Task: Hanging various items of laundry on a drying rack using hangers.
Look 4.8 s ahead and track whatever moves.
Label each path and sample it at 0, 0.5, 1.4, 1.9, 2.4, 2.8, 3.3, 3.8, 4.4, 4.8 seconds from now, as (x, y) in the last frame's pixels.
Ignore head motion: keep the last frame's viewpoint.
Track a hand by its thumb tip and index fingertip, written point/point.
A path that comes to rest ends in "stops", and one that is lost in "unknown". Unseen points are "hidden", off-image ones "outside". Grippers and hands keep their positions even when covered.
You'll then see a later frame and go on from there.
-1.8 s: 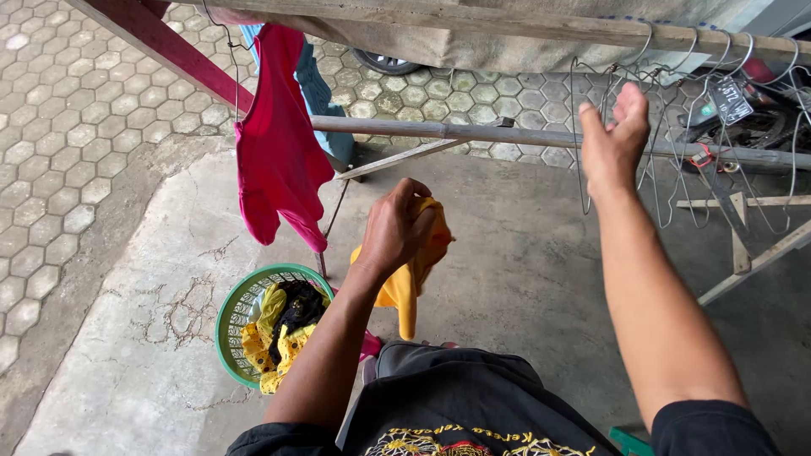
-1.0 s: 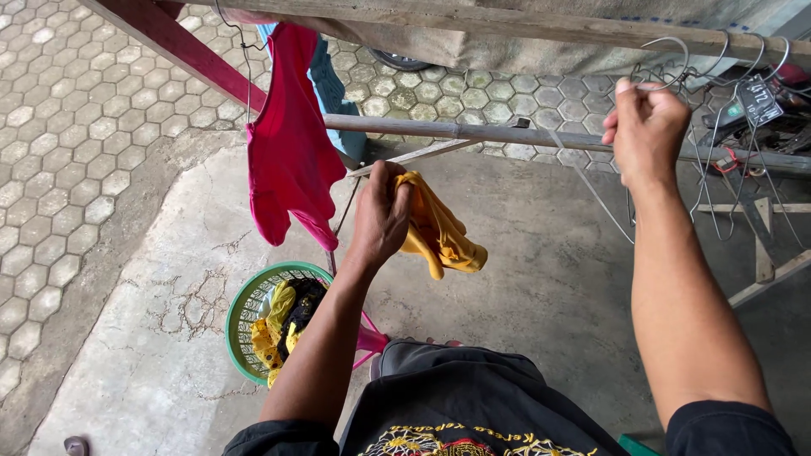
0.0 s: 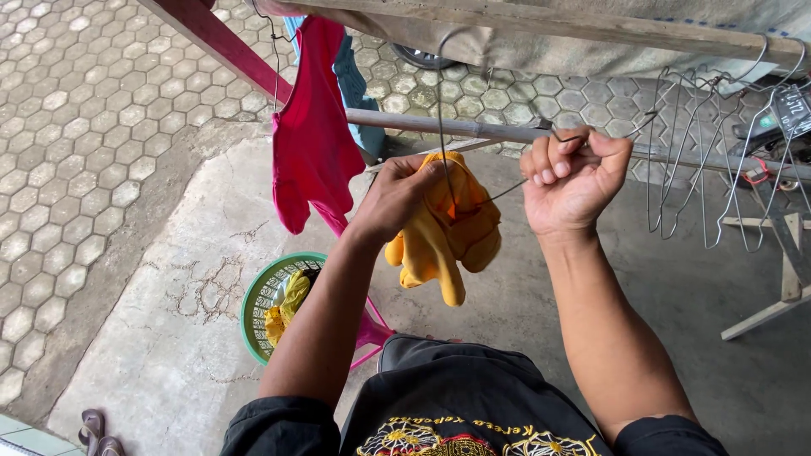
mustard yellow shirt: (446, 231) (449, 230) (468, 234) (465, 239) (473, 228) (465, 220) (464, 223) (438, 231) (451, 226) (468, 209)
wire hanger: (507, 146) (514, 197) (496, 205) (501, 199) (522, 180) (517, 174) (492, 171) (460, 188) (494, 174) (510, 156)
left hand: (443, 162)/(452, 187) (402, 164)/(407, 159) (420, 185)/(408, 180) (426, 197)/(407, 193) (388, 194)/(381, 183) (370, 169)/(372, 174) (386, 182)/(384, 164) (387, 184)/(385, 182) (352, 215)/(352, 199) (335, 212)/(357, 214)
right hand: (599, 133)/(571, 155) (570, 198)/(561, 208) (500, 191)/(503, 191) (511, 182)/(508, 188) (544, 155)/(537, 165) (536, 154)/(531, 164) (506, 149)/(505, 158) (472, 169)/(471, 175) (530, 141)/(528, 161) (544, 115)/(543, 136)

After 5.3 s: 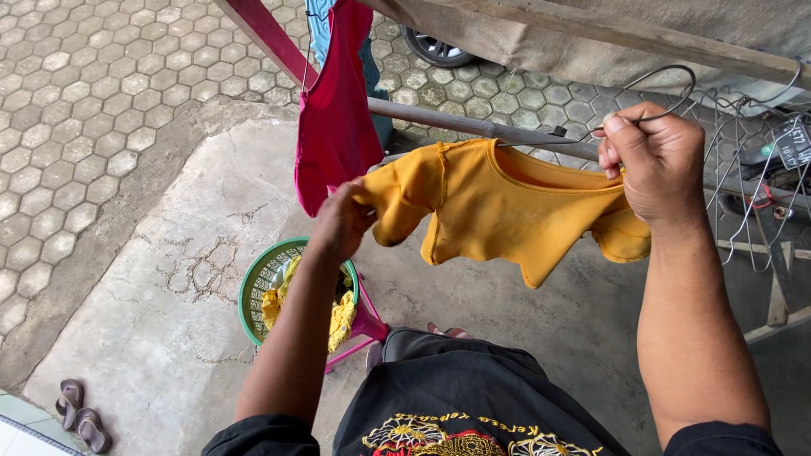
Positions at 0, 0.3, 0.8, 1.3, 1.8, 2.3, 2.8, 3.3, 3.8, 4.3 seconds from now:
mustard yellow shirt: (507, 205) (505, 213) (500, 212) (516, 217) (514, 218) (520, 229) (516, 225) (508, 214) (498, 193) (499, 181)
wire hanger: (570, 155) (564, 165) (569, 166) (574, 167) (553, 173) (548, 174) (542, 169) (535, 155) (514, 127) (505, 96)
left hand: (357, 181)/(371, 182) (342, 154)/(355, 152) (336, 157)/(340, 146) (374, 185)/(374, 173) (424, 176)/(414, 142) (463, 173)/(463, 166) (486, 166)/(473, 163) (480, 142)/(467, 142) (460, 118)/(447, 118) (449, 87)/(441, 91)
right hand: (614, 121)/(605, 140) (601, 136)/(596, 149) (604, 143)/(597, 152) (610, 143)/(602, 152) (583, 149)/(580, 158) (575, 150)/(572, 162) (585, 149)/(579, 143) (592, 188)/(594, 178) (622, 203)/(629, 193) (627, 217)/(640, 188)

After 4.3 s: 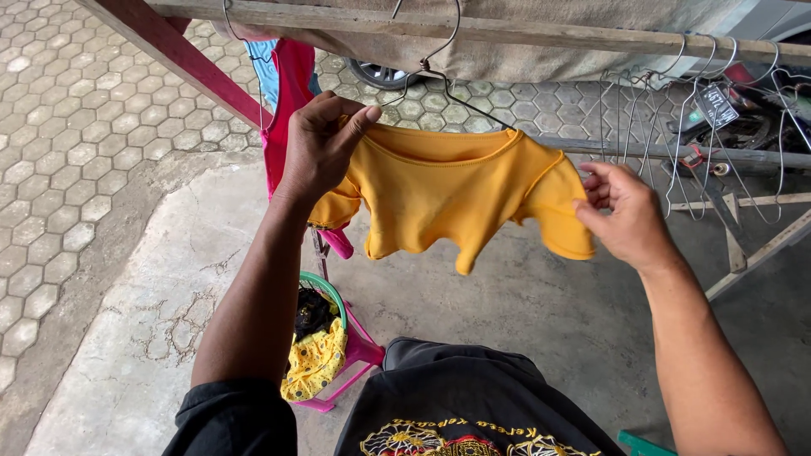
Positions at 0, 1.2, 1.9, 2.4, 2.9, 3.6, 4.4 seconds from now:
mustard yellow shirt: (446, 190) (456, 209) (459, 210) (468, 234) (467, 233) (463, 217) (477, 211)
wire hanger: (431, 111) (467, 147) (473, 151) (479, 162) (473, 165) (480, 152) (500, 144)
left hand: (376, 114)/(371, 118) (410, 143)/(396, 146) (415, 147)/(405, 149) (418, 152)/(406, 153) (417, 155)/(407, 156) (422, 148)/(410, 150) (405, 145)/(402, 141)
right hand: (573, 201)/(579, 172) (545, 179)/(538, 163) (553, 174)/(549, 163) (555, 200)/(542, 205) (558, 213)/(537, 213) (546, 205)/(558, 202) (566, 191)/(569, 175)

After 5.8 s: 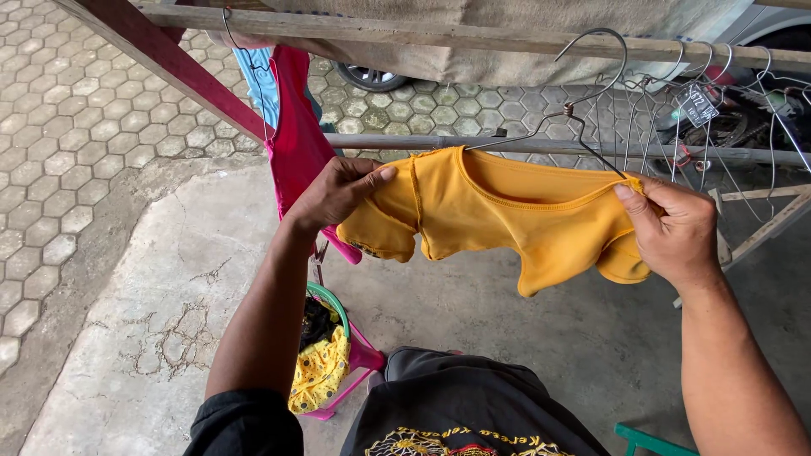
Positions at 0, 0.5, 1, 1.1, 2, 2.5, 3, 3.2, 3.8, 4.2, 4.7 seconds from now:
mustard yellow shirt: (507, 218) (513, 222) (514, 226) (514, 227) (516, 190) (522, 205) (460, 205) (448, 220) (388, 204) (362, 193) (345, 181)
wire hanger: (555, 149) (556, 147) (552, 149) (554, 147) (573, 110) (545, 118) (451, 157) (433, 151) (369, 130) (338, 102) (335, 82)
left hand: (391, 172)/(396, 187) (396, 186)/(404, 187) (400, 171)/(404, 178) (396, 165)/(404, 171) (342, 146)/(359, 142) (430, 167)/(397, 156) (499, 188)/(475, 164) (453, 189)/(453, 176) (374, 162)/(384, 154) (343, 127)/(350, 120) (341, 102)/(347, 98)
right hand: (621, 191)/(624, 176) (626, 190)/(627, 183) (622, 195)/(624, 183) (621, 195)/(623, 183) (641, 161)/(642, 165) (610, 176)/(615, 189) (489, 221)/(486, 220) (461, 232)/(462, 225) (410, 180)/(406, 164) (339, 128)/(339, 121) (332, 104)/(328, 93)

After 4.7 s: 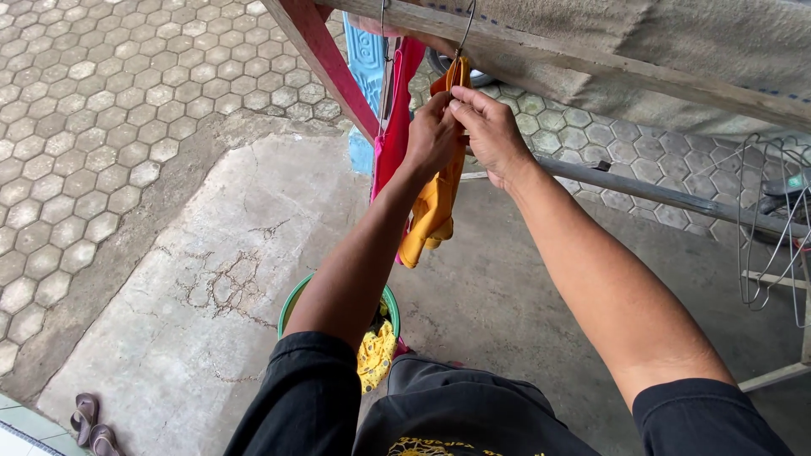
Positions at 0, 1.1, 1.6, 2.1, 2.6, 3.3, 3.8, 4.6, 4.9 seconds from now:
mustard yellow shirt: (440, 184) (457, 149) (476, 164) (461, 166) (461, 168) (460, 153) (457, 142) (459, 194) (462, 198)
wire hanger: (454, 79) (485, 98) (489, 101) (474, 93) (474, 93) (474, 93) (474, 93) (486, 87) (492, 85)
left hand: (458, 102)/(461, 98) (490, 181)/(480, 165) (489, 219)/(468, 192) (471, 214)/(467, 214) (465, 223)/(451, 211) (475, 199)/(458, 178) (467, 186)/(459, 158) (489, 135)/(466, 102) (498, 74)/(492, 58)
right hand: (455, 104)/(450, 90) (481, 124)/(477, 115) (494, 136)/(490, 125) (481, 237)/(464, 239) (469, 245)/(460, 244) (464, 177)/(480, 170) (468, 155)/(471, 145) (513, 55)/(534, 18) (495, 67)/(510, 20)

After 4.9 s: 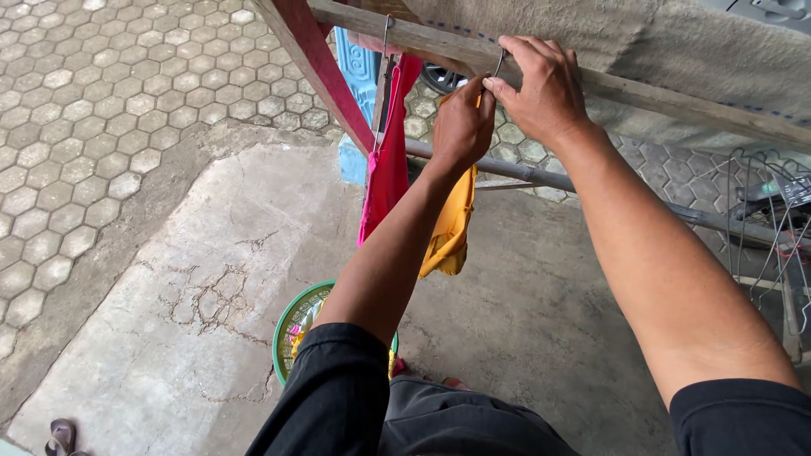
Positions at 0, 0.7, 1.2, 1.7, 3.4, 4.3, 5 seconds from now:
mustard yellow shirt: (456, 209) (459, 208) (456, 206) (456, 202) (617, 185) stops
wire hanger: (484, 99) (490, 99) (490, 98) (488, 103) (479, 121) stops
yellow patterned garment: (305, 349) (305, 349) (305, 349) (305, 349) (305, 349) (430, 346) (486, 356)
black garment: (347, 308) (347, 308) (347, 308) (347, 308) (347, 308) (425, 278) (432, 313)
left hand: (491, 88)/(485, 73) (495, 87)/(495, 82) (497, 88)/(494, 88) (494, 124)/(481, 111) (435, 229)/(422, 215) (433, 333)/(418, 322) (486, 318)/(483, 307)

